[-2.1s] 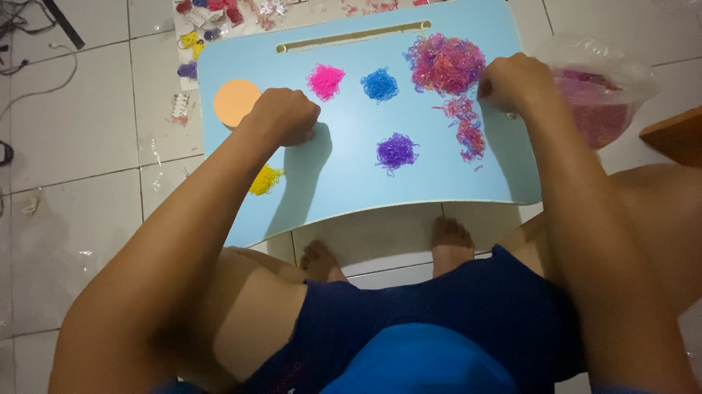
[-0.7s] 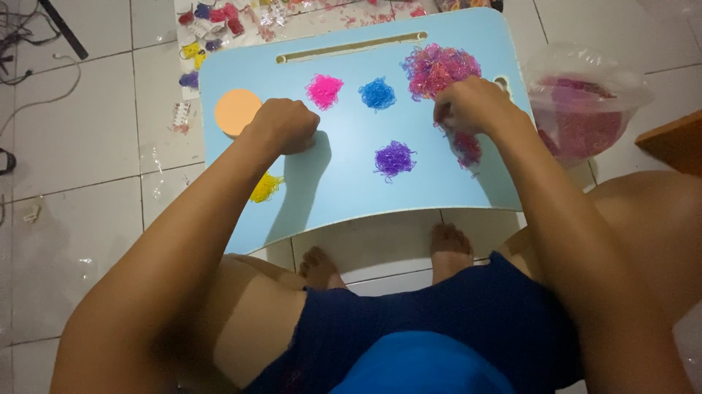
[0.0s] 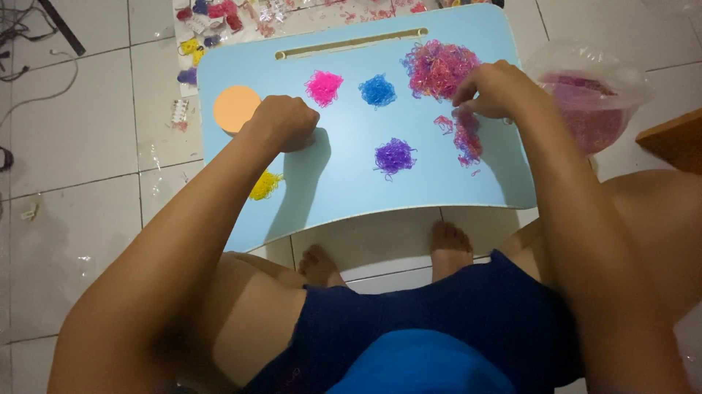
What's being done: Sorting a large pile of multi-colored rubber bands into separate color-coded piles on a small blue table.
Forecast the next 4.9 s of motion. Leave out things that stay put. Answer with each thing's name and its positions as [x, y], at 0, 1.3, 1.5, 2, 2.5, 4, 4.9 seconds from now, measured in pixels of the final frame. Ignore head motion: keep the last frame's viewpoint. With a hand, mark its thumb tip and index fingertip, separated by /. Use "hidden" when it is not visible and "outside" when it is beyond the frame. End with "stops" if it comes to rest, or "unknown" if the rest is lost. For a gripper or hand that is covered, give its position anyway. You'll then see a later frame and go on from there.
right hand: [462, 114]/[458, 104] [462, 116]/[460, 109] [467, 110]/[459, 103] [512, 86]/[505, 74] [495, 87]/[497, 75] [490, 94]/[495, 86] [488, 109]/[481, 100]

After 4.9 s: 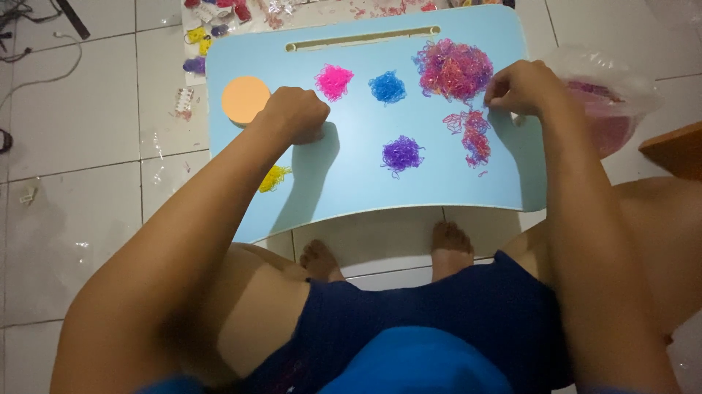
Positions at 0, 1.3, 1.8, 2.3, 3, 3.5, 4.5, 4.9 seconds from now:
pink rubber band: [486, 104] [407, 101] [352, 79] [326, 77] hidden hidden hidden hidden
left hand: [310, 126]/[306, 125] [400, 113]/[399, 106] [349, 84]/[354, 80] [309, 80]/[313, 82] [373, 125]/[368, 129] [362, 124]/[361, 120] [366, 82]/[365, 82] [368, 82]/[369, 71]
right hand: [495, 108]/[488, 98] [408, 107]/[409, 85] [436, 87]/[434, 71] [480, 91]/[467, 86] [493, 96]/[491, 88] [478, 110]/[482, 103] [458, 115]/[450, 110] [461, 134]/[452, 123]

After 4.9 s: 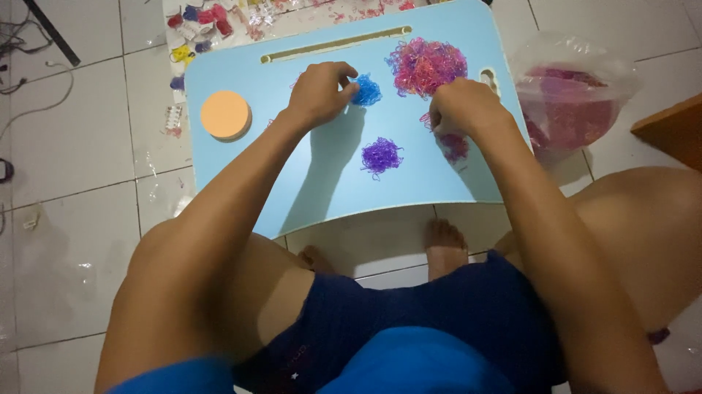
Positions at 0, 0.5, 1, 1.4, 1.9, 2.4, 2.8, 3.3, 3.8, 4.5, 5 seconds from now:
purple rubber band: hidden hidden hidden hidden hidden hidden hidden [403, 133] [409, 158] hidden hidden
left hand: [352, 87]/[353, 76] [360, 127]/[359, 124] [338, 146]/[337, 141] [338, 146]/[339, 138] [336, 144]/[337, 136] [335, 141]/[331, 132] [335, 144]/[333, 132] [350, 132]/[351, 129] [397, 175]/[412, 160] [328, 116]/[324, 116] [329, 158]/[328, 155]
right hand: [449, 132]/[439, 123] [442, 133]/[440, 128] [445, 131]/[438, 127] [442, 131]/[439, 127] [449, 128]/[445, 126] [457, 125]/[451, 115] [438, 134]/[441, 130] [407, 136]/[407, 131] [427, 118]/[424, 115] [446, 113]/[442, 97] [480, 90]/[470, 78]

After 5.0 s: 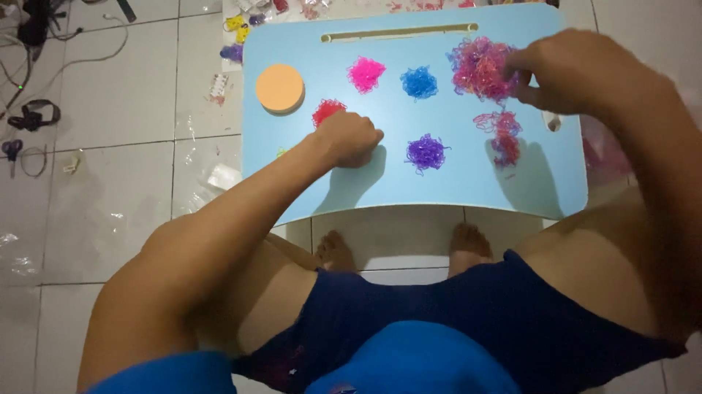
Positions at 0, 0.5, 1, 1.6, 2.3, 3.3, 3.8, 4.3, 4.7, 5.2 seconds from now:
left hand: [361, 145]/[360, 141] [353, 148]/[349, 148] [352, 150]/[347, 148] [352, 150]/[347, 147] [350, 149]/[346, 148] [401, 138]/[404, 130] [394, 136]/[400, 127] stops
right hand: [533, 94]/[525, 80] [524, 106]/[513, 100] [515, 132]/[505, 119] [505, 118]/[501, 109] [505, 136]/[500, 120] [477, 128]/[485, 127] [490, 121]/[496, 120] [481, 121]/[494, 128] [488, 130]/[487, 117] [485, 127]/[476, 118]

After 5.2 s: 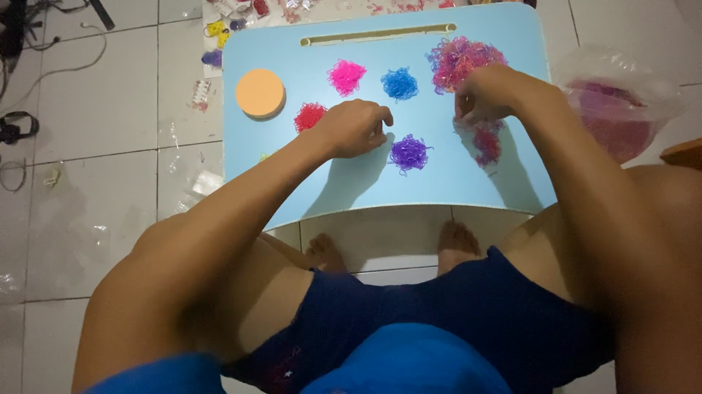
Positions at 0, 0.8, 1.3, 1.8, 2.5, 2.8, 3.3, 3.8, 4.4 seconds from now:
right hand: [470, 125]/[461, 116] [474, 122]/[469, 112] [477, 125]/[465, 112] [478, 123]/[470, 112] [476, 126]/[472, 117] [474, 125]/[470, 113] [470, 125]/[467, 118] [471, 125]/[459, 114] [449, 127]/[449, 121]

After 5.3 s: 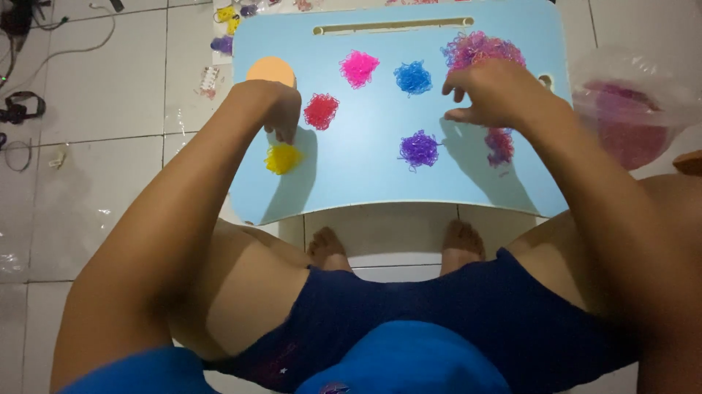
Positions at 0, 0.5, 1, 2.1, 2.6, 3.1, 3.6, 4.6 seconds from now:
red rubber band: hidden hidden hidden [443, 105] [414, 100] [329, 97] [320, 103] hidden
left hand: [282, 144]/[284, 136] [318, 127]/[326, 78] [317, 121]/[330, 111] [401, 104]/[402, 92] [410, 106]/[404, 103] [320, 98]/[329, 92] [315, 104]/[319, 95] [330, 125]/[342, 111]
right hand: [455, 113]/[449, 91] [507, 93]/[500, 80] [488, 114]/[477, 102] [452, 105]/[452, 102] [422, 102]/[423, 100] [471, 93]/[459, 83] [500, 99]/[486, 89] [527, 110]/[516, 103]

